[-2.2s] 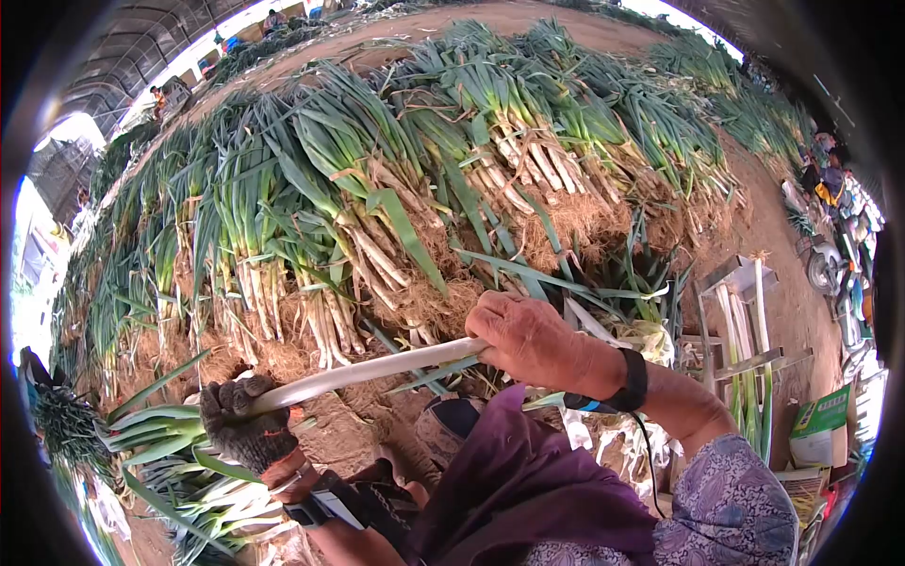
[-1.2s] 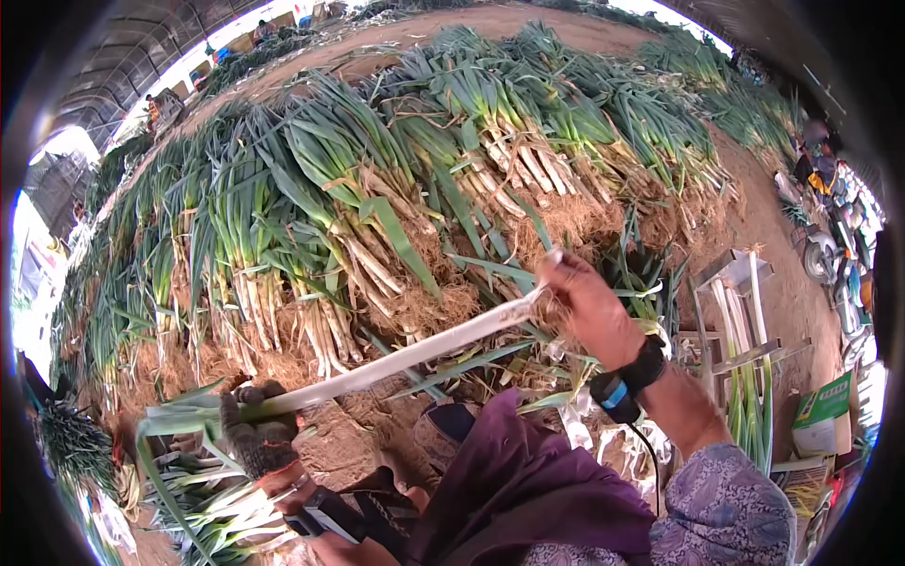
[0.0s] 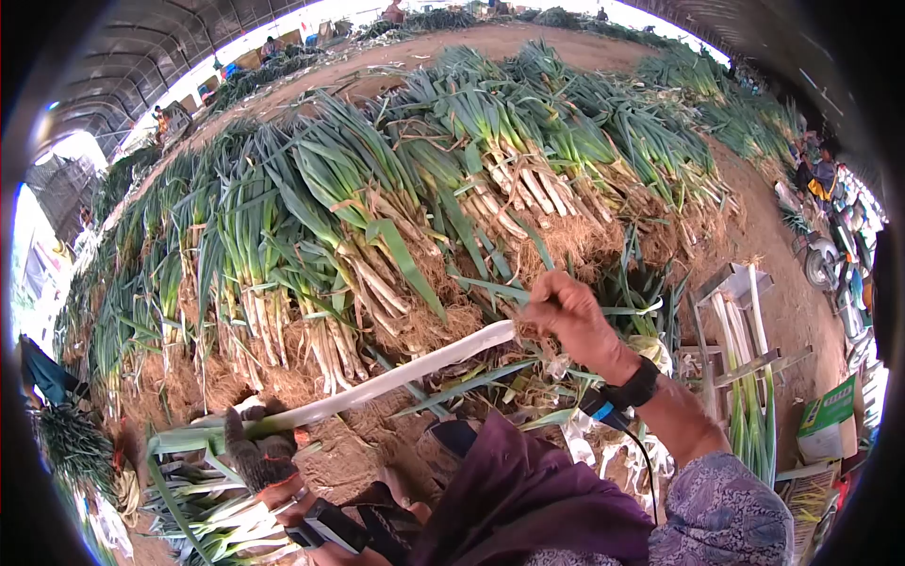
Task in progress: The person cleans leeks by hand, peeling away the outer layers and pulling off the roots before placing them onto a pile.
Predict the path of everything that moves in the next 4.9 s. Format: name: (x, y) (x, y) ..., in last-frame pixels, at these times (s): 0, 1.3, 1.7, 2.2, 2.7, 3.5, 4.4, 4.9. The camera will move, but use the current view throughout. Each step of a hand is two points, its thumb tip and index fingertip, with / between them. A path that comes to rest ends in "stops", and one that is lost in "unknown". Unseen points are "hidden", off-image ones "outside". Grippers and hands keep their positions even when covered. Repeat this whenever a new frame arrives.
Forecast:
leek with white stalk and green leaves: (318, 410) (311, 400) (324, 396) (453, 376) (387, 400) (263, 435) (340, 438) outside
left hand: (227, 408)/(238, 414) (233, 410)/(241, 407) (234, 407)/(249, 403) (254, 312)/(272, 319) unknown
right hand: (531, 313)/(542, 304) (556, 297)/(557, 282) (513, 304)/(501, 291) (487, 371)/(489, 359) unknown

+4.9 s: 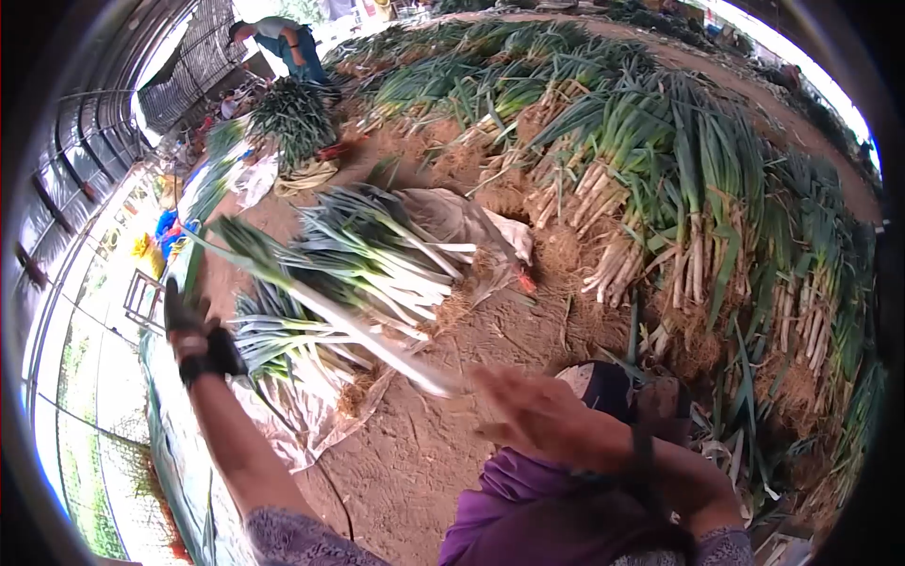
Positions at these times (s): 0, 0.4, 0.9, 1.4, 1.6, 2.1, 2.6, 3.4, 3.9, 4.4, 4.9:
leek with white stalk and green leaves: (696, 219) (696, 219) (696, 219) (697, 220) (688, 208) (724, 250) (735, 332) (711, 298) (681, 282) (665, 278) (634, 244)
left hand: (174, 281)/(189, 281) (307, 382)/(314, 388) (654, 208)/(657, 218) (664, 232)/(666, 230) (660, 230)/(660, 226) (686, 246)/(687, 246) (732, 288)/(731, 293) (731, 294)/(731, 267) (729, 282)/(728, 257) (670, 236)/(672, 221) (658, 219)/(662, 212)
right hand: (498, 426)/(495, 375) (696, 390)/(703, 370) (702, 407)/(704, 400) (685, 304)/(698, 299) (675, 290)/(684, 289) (744, 379)/(737, 374) (761, 491)/(767, 486) (750, 325)/(738, 315) (787, 357)/(782, 356) (794, 470)/(786, 475) (794, 411)/(804, 406)

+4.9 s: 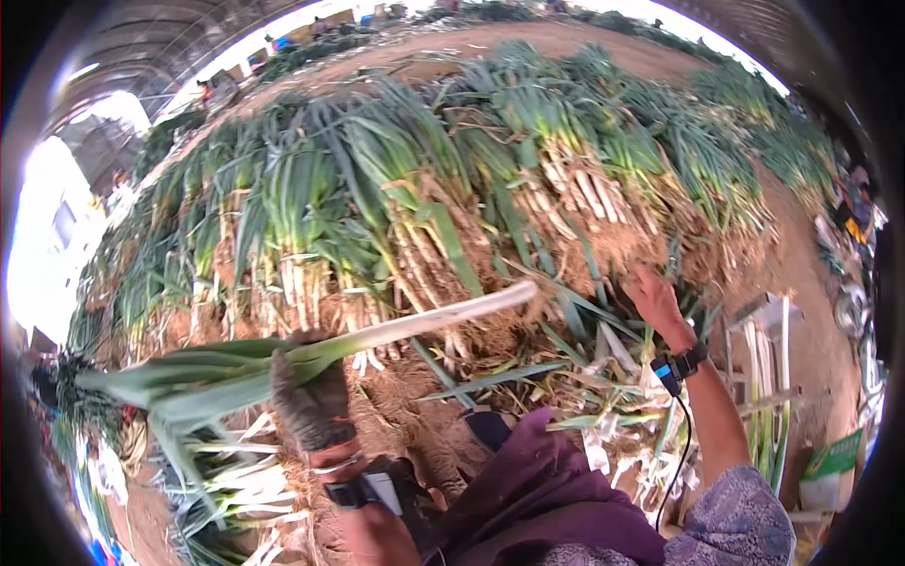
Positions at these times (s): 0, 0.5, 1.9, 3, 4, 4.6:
leek with white stalk and green leaves: (318, 354) (327, 349) (327, 368) (287, 392) (336, 395) (320, 372)
left hand: (279, 359)/(287, 337) (343, 366)/(337, 327) (379, 333)/(353, 326) (328, 376)/(292, 344) (348, 395)/(297, 356) (267, 384)/(256, 385)
right hand: (626, 293)/(634, 274) (390, 359)/(371, 327) (564, 382)/(571, 361) (412, 375)/(419, 371) (599, 275)/(593, 279) (652, 296)/(660, 280)

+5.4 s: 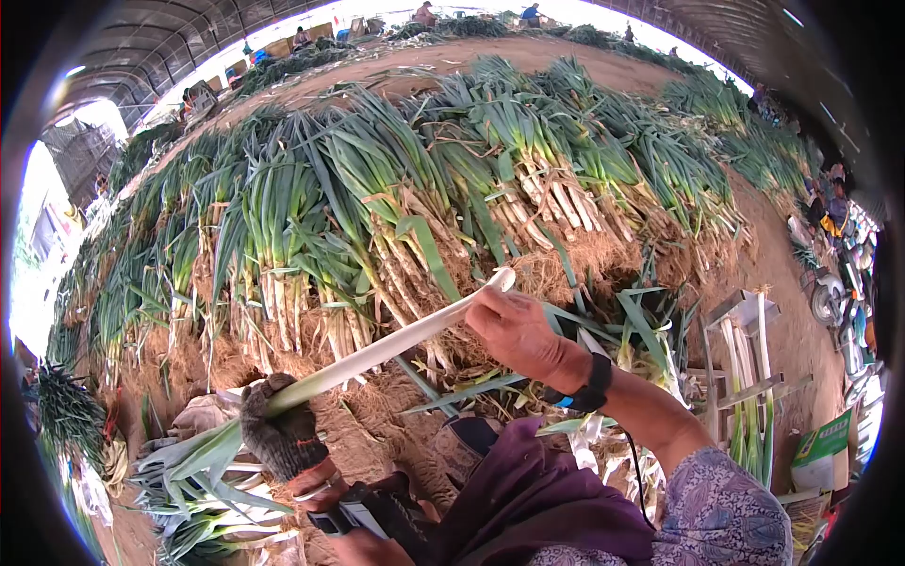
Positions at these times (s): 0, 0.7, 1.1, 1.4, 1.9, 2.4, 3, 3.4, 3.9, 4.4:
leek with white stalk and green leaves: (311, 386) (326, 379) (324, 381) (323, 363) (308, 372) (295, 387) (286, 405) (315, 399) (300, 424) (302, 423)
left hand: (259, 395)/(253, 394) (271, 392)/(273, 388) (268, 387)/(271, 383) (270, 393)/(259, 363) (288, 381)/(263, 354) (264, 379)/(255, 373) (228, 401)/(220, 393) (243, 408)/(224, 393) (230, 433)/(215, 416) (232, 430)/(214, 415)
right hand: (476, 325)/(479, 318) (467, 321)/(469, 310) (475, 329)/(476, 321) (485, 321)/(482, 311) (491, 335)/(495, 326) (477, 365)/(475, 353) (591, 332)/(596, 316) (510, 350)/(510, 330) (493, 393)/(502, 385) (510, 353)/(507, 355)

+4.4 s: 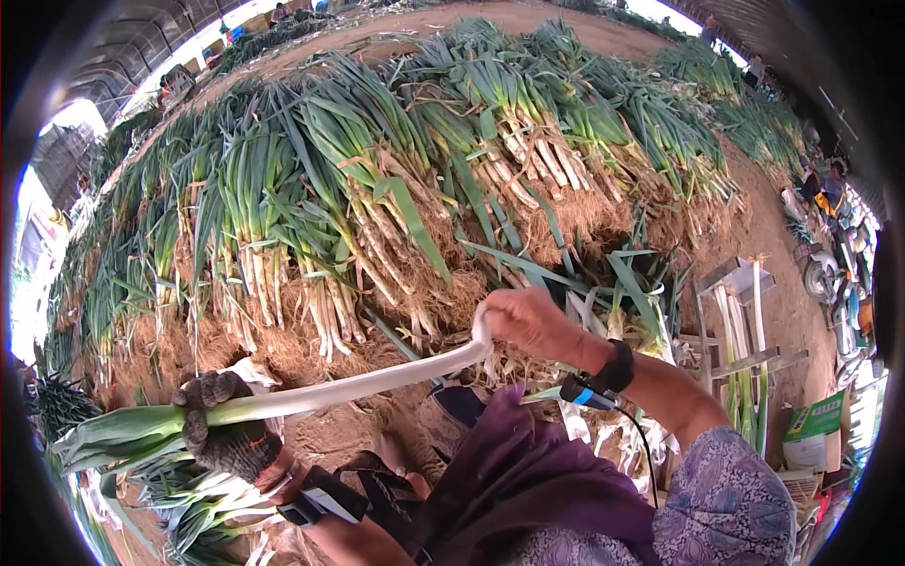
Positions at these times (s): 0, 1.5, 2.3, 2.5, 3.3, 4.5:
leek with white stalk and green leaves: (269, 406) (290, 371) (435, 382) (283, 379) (285, 379) (289, 389)
left hand: (202, 418)/(185, 404) (211, 377)/(222, 371) (234, 322)/(248, 327) (229, 343)/(242, 347) (216, 376)/(231, 370) (218, 380)/(226, 382)
right hand: (490, 320)/(488, 321) (488, 343)/(486, 308) (516, 393)/(514, 381) (642, 450)/(628, 435) (484, 336)/(488, 311) (486, 350)/(490, 336)

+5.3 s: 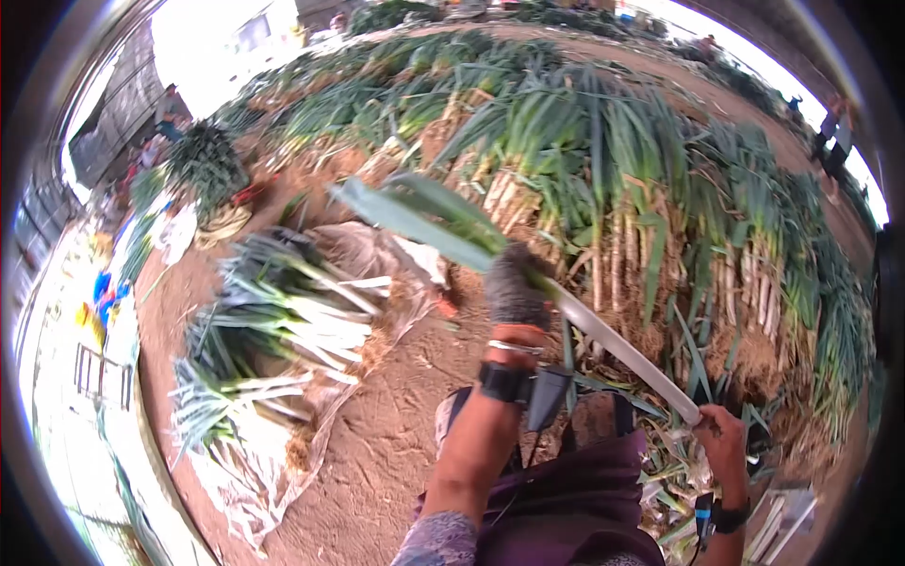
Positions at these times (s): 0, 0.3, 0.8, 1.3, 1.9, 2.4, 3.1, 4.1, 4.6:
leek with white stalk and green leaves: (523, 276) (393, 278) hidden hidden hidden hidden hidden hidden hidden
slender leek with green leaves: (598, 219) (598, 219) (598, 219) (598, 219) (595, 234) (609, 187) (687, 314) (634, 287) (608, 272)
left hand: (510, 245)/(520, 255) (368, 257)/(385, 263) (297, 353)/(307, 357) (580, 254)/(581, 254) (563, 253)/(559, 246) (591, 254)/(586, 247) (643, 293)/(635, 301) (663, 285)/(652, 265) (635, 260)/(621, 245)
right hand: (700, 430)/(703, 413) (625, 423)/(620, 406) (589, 425)/(584, 410) (638, 363)/(635, 357) (578, 301)/(577, 296) (628, 282)/(619, 281) (732, 424)/(714, 414) (685, 337)/(696, 320) (733, 395)/(738, 394)

